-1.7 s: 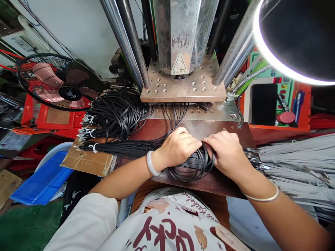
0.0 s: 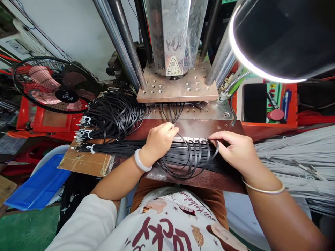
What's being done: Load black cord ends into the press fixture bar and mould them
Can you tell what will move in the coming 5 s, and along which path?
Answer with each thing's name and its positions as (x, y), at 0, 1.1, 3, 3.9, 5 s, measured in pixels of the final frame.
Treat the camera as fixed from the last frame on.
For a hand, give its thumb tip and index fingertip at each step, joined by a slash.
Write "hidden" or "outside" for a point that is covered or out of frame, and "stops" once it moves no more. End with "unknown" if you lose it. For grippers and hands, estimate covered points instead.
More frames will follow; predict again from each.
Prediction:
slotted metal fixture bar: (193, 140) (193, 141) hidden (194, 140) (174, 97)
slotted metal fixture bar: hidden hidden (186, 103) (190, 117) (190, 117)
left hand: (176, 132)/(179, 133) (180, 137)/(183, 140) (172, 103)/(181, 100) (92, 65)/(101, 85) (158, 100)/(170, 93)
right hand: (215, 140)/(210, 141) (208, 142)/(206, 141) (196, 111)/(187, 106) (213, 140)/(213, 138) (185, 100)/(179, 93)

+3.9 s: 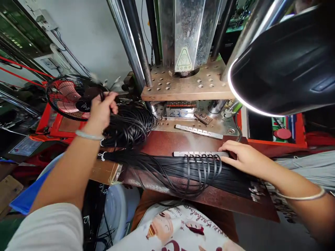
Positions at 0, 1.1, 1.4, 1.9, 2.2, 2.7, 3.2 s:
slotted metal fixture bar: (200, 154) (180, 111) stops
left hand: (116, 88)/(121, 102) (166, 114)/(177, 108) (164, 116)/(171, 107) (137, 184)/(141, 178) (139, 176)/(142, 173) (137, 175)/(140, 174) (122, 194)/(125, 190)
right hand: (219, 155)/(218, 153) (190, 115)/(186, 108) (193, 112)/(193, 110) unknown

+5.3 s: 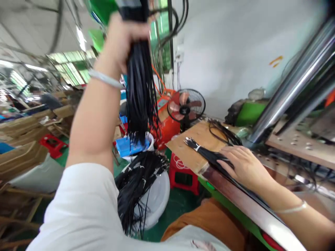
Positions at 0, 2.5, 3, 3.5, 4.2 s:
long tied bundle of flat black cords: (230, 174) (230, 174) (230, 174) (284, 217) (224, 178)

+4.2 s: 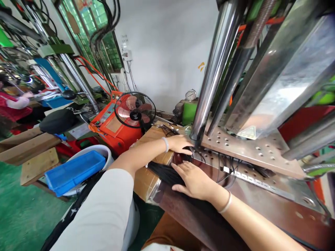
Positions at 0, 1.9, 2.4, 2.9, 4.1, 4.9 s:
slotted metal fixture bar: hidden (233, 147) (233, 147) (239, 152) hidden (276, 189)
long tied bundle of flat black cords: (181, 183) (224, 211) (224, 211) (224, 211) (224, 211) (217, 209)
right hand: (172, 188)/(171, 164) (280, 183)/(267, 168) (295, 199)/(278, 189) (258, 157)/(253, 160) (243, 181)/(246, 183) outside/(264, 233)

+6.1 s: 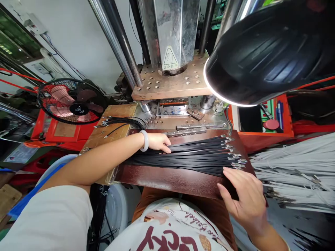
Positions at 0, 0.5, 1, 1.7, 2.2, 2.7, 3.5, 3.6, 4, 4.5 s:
slotted metal fixture bar: (186, 132) (186, 132) (186, 132) (176, 134) (179, 147) (187, 147) (193, 147) stops
long tied bundle of flat black cords: (175, 155) (176, 157) (176, 158) (167, 161) stops
left hand: (172, 156)/(166, 155) (195, 153)/(186, 150) (189, 151)/(184, 149) (177, 117)/(180, 119) (180, 126)/(180, 126) (183, 129)/(186, 131) (178, 138)/(186, 141) (179, 140)/(188, 145) (182, 142)/(190, 145) (183, 143)/(190, 146)
right hand: (220, 183)/(222, 172) (219, 183)/(221, 172) (217, 167)/(217, 153) (182, 137)/(182, 132) (187, 145)/(188, 140) (193, 138)/(191, 141) (194, 148)/(190, 149) (194, 149)/(190, 150) (207, 140)/(202, 133) (204, 144)/(201, 144)

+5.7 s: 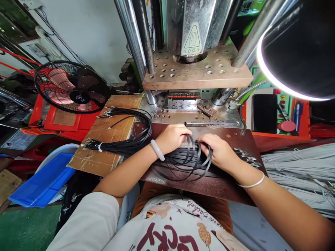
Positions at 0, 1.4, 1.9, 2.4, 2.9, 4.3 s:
slotted metal fixture bar: (196, 143) (193, 143) (201, 143) (201, 143) (198, 143) (185, 103)
long tied bundle of flat black cords: (178, 157) (178, 157) (178, 157) (162, 155) stops
left hand: (184, 133)/(192, 136) (184, 137)/(190, 141) (183, 141)/(192, 130) (130, 108)/(129, 108) (134, 111)/(134, 110) (170, 97)/(179, 91)
right hand: (200, 144)/(198, 146) (200, 145)/(197, 145) (234, 144)/(229, 140) (246, 163)/(245, 166) (222, 143)/(218, 145) (201, 95)/(195, 93)

